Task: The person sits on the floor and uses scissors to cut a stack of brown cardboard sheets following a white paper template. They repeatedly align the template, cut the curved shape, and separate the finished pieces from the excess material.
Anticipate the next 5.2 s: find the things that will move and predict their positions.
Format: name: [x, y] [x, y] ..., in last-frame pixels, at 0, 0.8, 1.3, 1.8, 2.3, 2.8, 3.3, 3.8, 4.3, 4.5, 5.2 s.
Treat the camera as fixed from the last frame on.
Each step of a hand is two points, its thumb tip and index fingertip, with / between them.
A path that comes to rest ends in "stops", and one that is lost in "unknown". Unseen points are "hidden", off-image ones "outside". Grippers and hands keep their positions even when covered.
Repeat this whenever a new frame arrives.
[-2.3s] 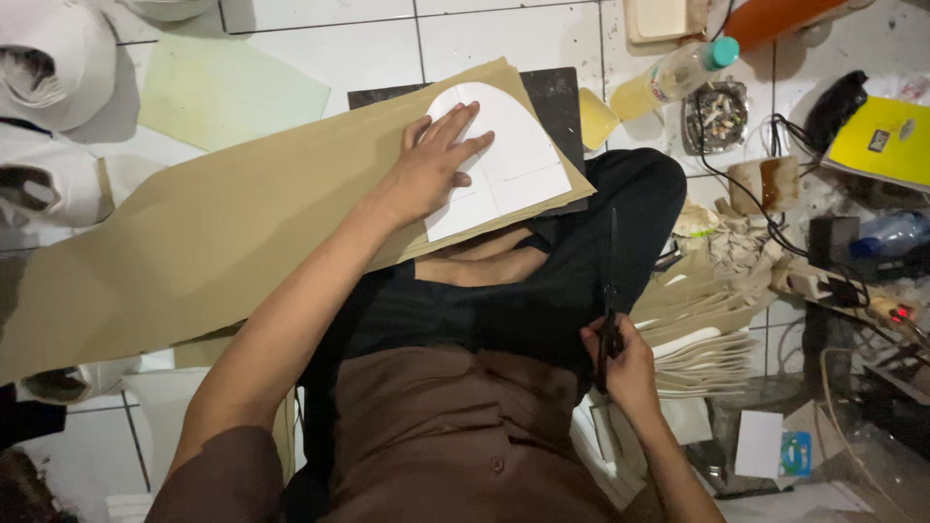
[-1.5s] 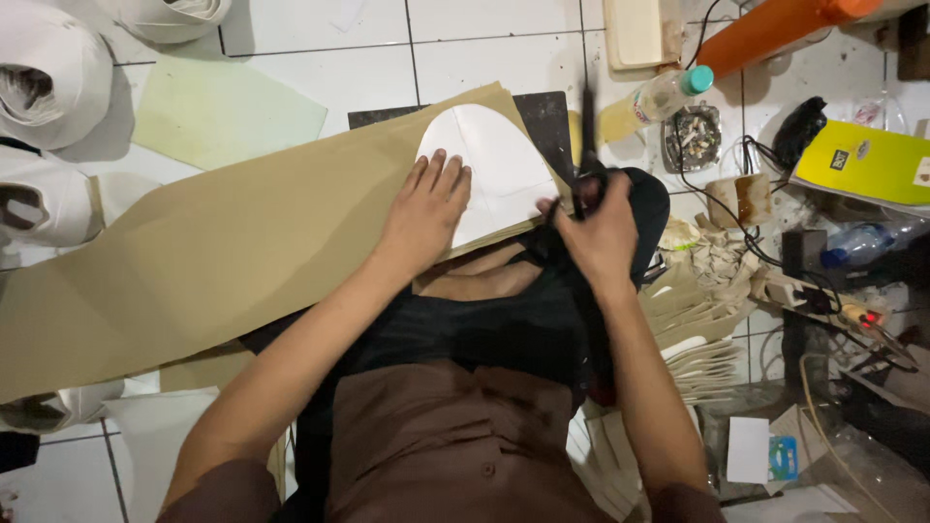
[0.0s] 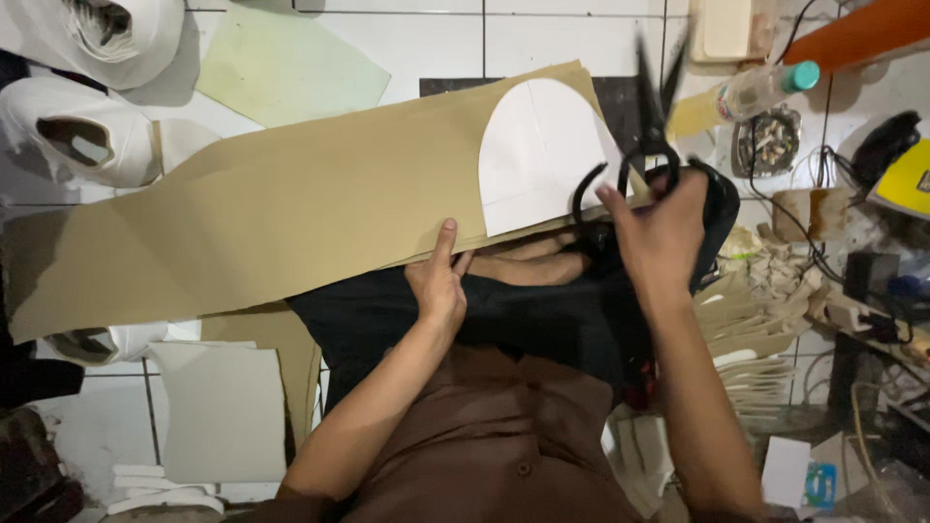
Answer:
black-handled scissors: [652, 138] [528, 308] [504, 288] [500, 290] [500, 264] [499, 248] [502, 218] [517, 247] [490, 172] [496, 162] [576, 356]
long brown cardboard sheets: [276, 215] [291, 210] [290, 208] [289, 211] [289, 214] [279, 217] [278, 216] [261, 223] [255, 222] [258, 220] [250, 219]
left hand: [454, 223]/[438, 224] [475, 210]/[457, 218] [475, 212]/[465, 233] [479, 208]/[466, 234] [478, 217]/[468, 246] [470, 224]/[462, 249] [462, 228]/[451, 254] [451, 216]/[436, 238] [461, 226]/[438, 255] [456, 225]/[439, 252] [508, 211]/[498, 226]
right hand: [605, 195]/[663, 187] [519, 304]/[515, 369] [491, 290]/[467, 354] [485, 294]/[479, 338] [493, 259]/[467, 306] [491, 256]/[465, 293] [483, 220]/[470, 269] [529, 245]/[486, 303] [485, 177]/[456, 241] [476, 169]/[467, 232] [585, 385]/[617, 375]

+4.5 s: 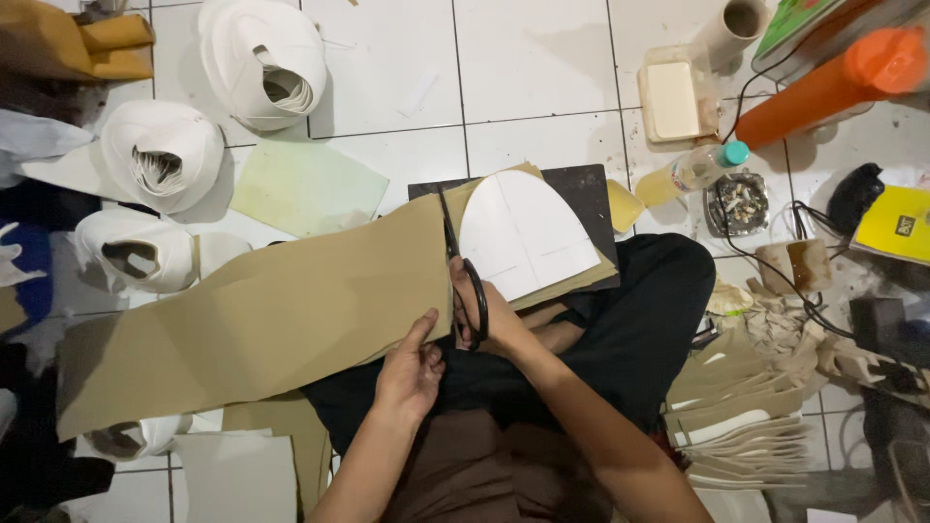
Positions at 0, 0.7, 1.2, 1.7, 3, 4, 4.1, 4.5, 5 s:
black-handled scissors: [455, 259] [564, 427] [558, 417] stops
white paper template: [523, 235] [523, 240] [541, 269] [637, 257] [567, 222] [675, 367] [628, 361] [625, 342] [625, 342]
small stack of brown cardboard pieces: hidden [514, 245] [522, 264] [515, 258] [500, 288] [541, 240] [544, 239] [543, 240] [550, 290]
left hand: [439, 309]/[426, 334] [488, 291]/[484, 305] [527, 320]/[513, 323] [513, 269]/[512, 277] [474, 244]/[456, 238] [499, 210]/[445, 190] [488, 217]/[443, 160] [505, 219]/[493, 191] [481, 246]/[483, 237]
right hand: [453, 259]/[452, 314] [586, 458]/[619, 446] [560, 301]/[562, 321] [668, 304]/[662, 301] [555, 257]/[552, 207] [733, 349]/[727, 326] [664, 345]/[665, 331] [598, 233]/[599, 195] [625, 283]/[625, 257]

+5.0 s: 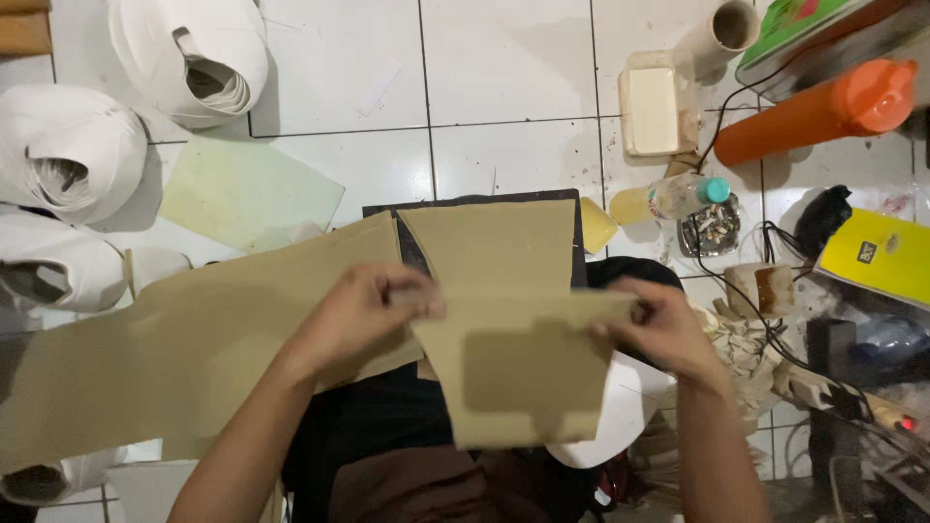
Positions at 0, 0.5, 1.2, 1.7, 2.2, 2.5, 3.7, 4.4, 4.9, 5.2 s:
small stack of brown cardboard pieces: [516, 349] [501, 276] [504, 276] [503, 278] [518, 295] [511, 295] [505, 282] [510, 305] [503, 288] [506, 291]
left hand: [439, 312]/[442, 296] [431, 232]/[427, 218] [445, 232]/[441, 211] [451, 224]/[469, 197] [443, 291]/[462, 272] [444, 249]/[440, 233] [449, 252]/[447, 232] [448, 255]/[452, 253] [438, 245]/[427, 214] [475, 243]/[477, 220]
right hand: [595, 334]/[597, 306] [549, 241]/[559, 231] [547, 228]/[546, 203] [551, 236]/[552, 219] [557, 292]/[562, 260] [540, 285]/[547, 274] [527, 237]/[527, 202] [561, 265]/[562, 235] [538, 236]/[538, 214] [537, 235]/[537, 215]

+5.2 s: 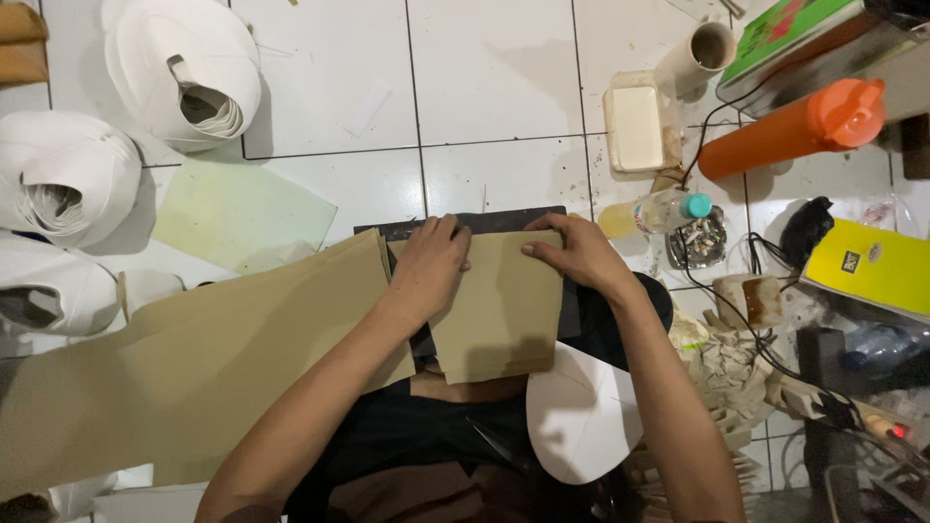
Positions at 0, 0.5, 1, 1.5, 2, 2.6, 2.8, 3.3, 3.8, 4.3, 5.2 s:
black-handled scissors: [503, 450] [503, 450] [503, 450] [503, 450] [503, 450] [503, 450] [503, 450] [503, 450] [503, 450] [503, 450] [636, 320]
white paper template: [581, 414] [581, 418] [653, 391] [480, 325] [486, 297] [495, 297] [495, 296] [498, 298] [501, 296] [459, 230] [481, 335]
small stack of brown cardboard pieces: [496, 305] [494, 308] [487, 312] [487, 312] [488, 307] [496, 307] [495, 305] [497, 307] [500, 306] [474, 231] [486, 312]
left hand: [464, 258]/[465, 235] [473, 277]/[499, 243] [498, 297]/[497, 242] [440, 275]/[428, 263] [445, 259]/[418, 244] [481, 269]/[469, 236] [484, 269]/[472, 223] [487, 271]/[473, 232] [487, 271]/[478, 247] [432, 230]/[418, 209] [463, 347]/[444, 318]
right hand: [525, 249]/[525, 229] [591, 387]/[647, 335] [720, 389]/[728, 375] [541, 274]/[549, 252] [531, 258]/[552, 227] [534, 257]/[558, 240] [537, 255]/[564, 245] [539, 257]/[569, 248] [573, 284]/[607, 267] [591, 473]/[597, 464] [547, 380]/[572, 344]

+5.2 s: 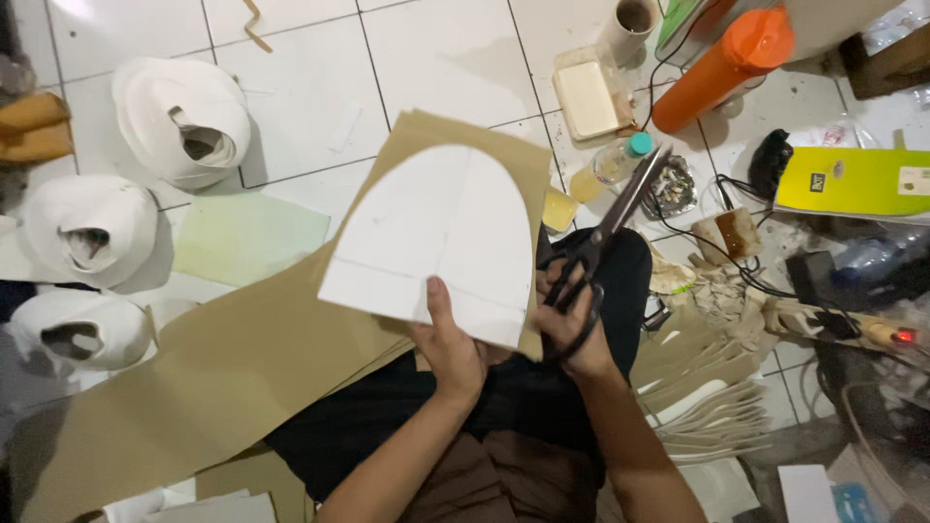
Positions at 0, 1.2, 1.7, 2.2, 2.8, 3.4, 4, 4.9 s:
black-handled scissors: [596, 247] [506, 373] [508, 345] [509, 349] [511, 357] [522, 345] [523, 356] [521, 391]
white paper template: [436, 247] [377, 201] [388, 235] [391, 235] [410, 258] [428, 304] [419, 332] [406, 360]
small stack of brown cardboard pieces: [440, 232] [378, 187] [388, 221] [392, 220] [411, 240] [431, 282] [425, 316] [410, 355]
left hand: [431, 274]/[417, 261] [406, 259]/[403, 242] [420, 282]/[416, 273] [421, 289]/[416, 276] [428, 299]/[405, 260] [425, 342]/[416, 293] [399, 361]/[396, 302] [361, 379]/[394, 353]
right hand: [523, 310]/[541, 277] [498, 398]/[481, 379] [518, 385]/[491, 373] [509, 395]/[500, 393] [501, 368]/[502, 387] [534, 384]/[497, 375] [537, 403]/[511, 398] [541, 444]/[504, 370]

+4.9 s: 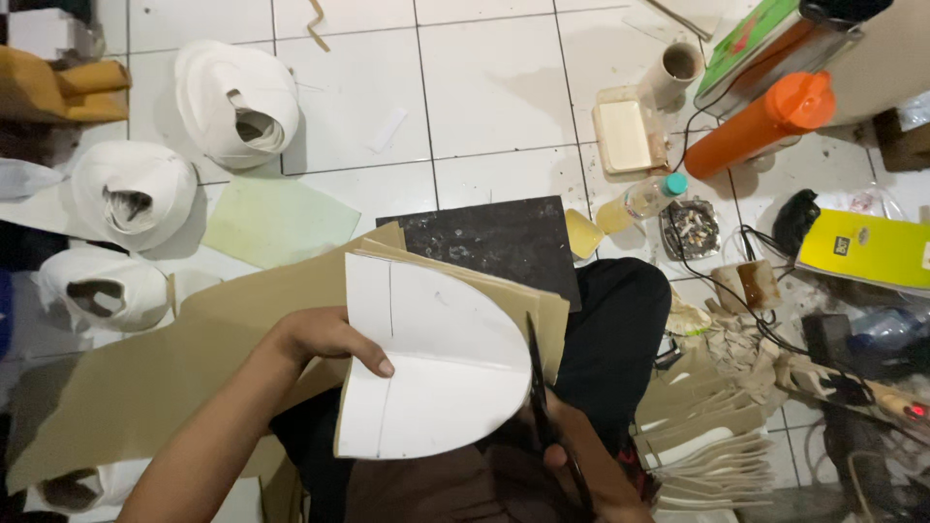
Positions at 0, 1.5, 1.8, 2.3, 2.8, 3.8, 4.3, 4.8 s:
black-handled scissors: [541, 404] [522, 425] [516, 416] [530, 446] [562, 411] [555, 400] stops
white paper template: [429, 359] [399, 423] [403, 432] [419, 443] [460, 305] [634, 248] [689, 297] [666, 307]
small stack of brown cardboard pieces: [433, 354] [399, 418] [402, 429] [418, 440] [457, 305] [450, 158] [437, 109] [437, 109]
brown cardboard offcut strips: [527, 339] [527, 339] [527, 339] [527, 339] [527, 339] [527, 339] [527, 339] [474, 346]
left hand: [384, 371]/[417, 350] [368, 405]/[402, 401] [375, 416]/[406, 412] [394, 428]/[429, 426] [410, 325]/[444, 291] [426, 147]/[432, 144] [503, 177]/[491, 143] [472, 362]/[478, 353]
right hand: [561, 456]/[527, 380] [530, 456]/[490, 398] [543, 478]/[475, 406] [526, 467]/[491, 419] [565, 452]/[595, 435] [697, 254]/[713, 251] [748, 315]/[762, 315] [729, 327]/[746, 325]

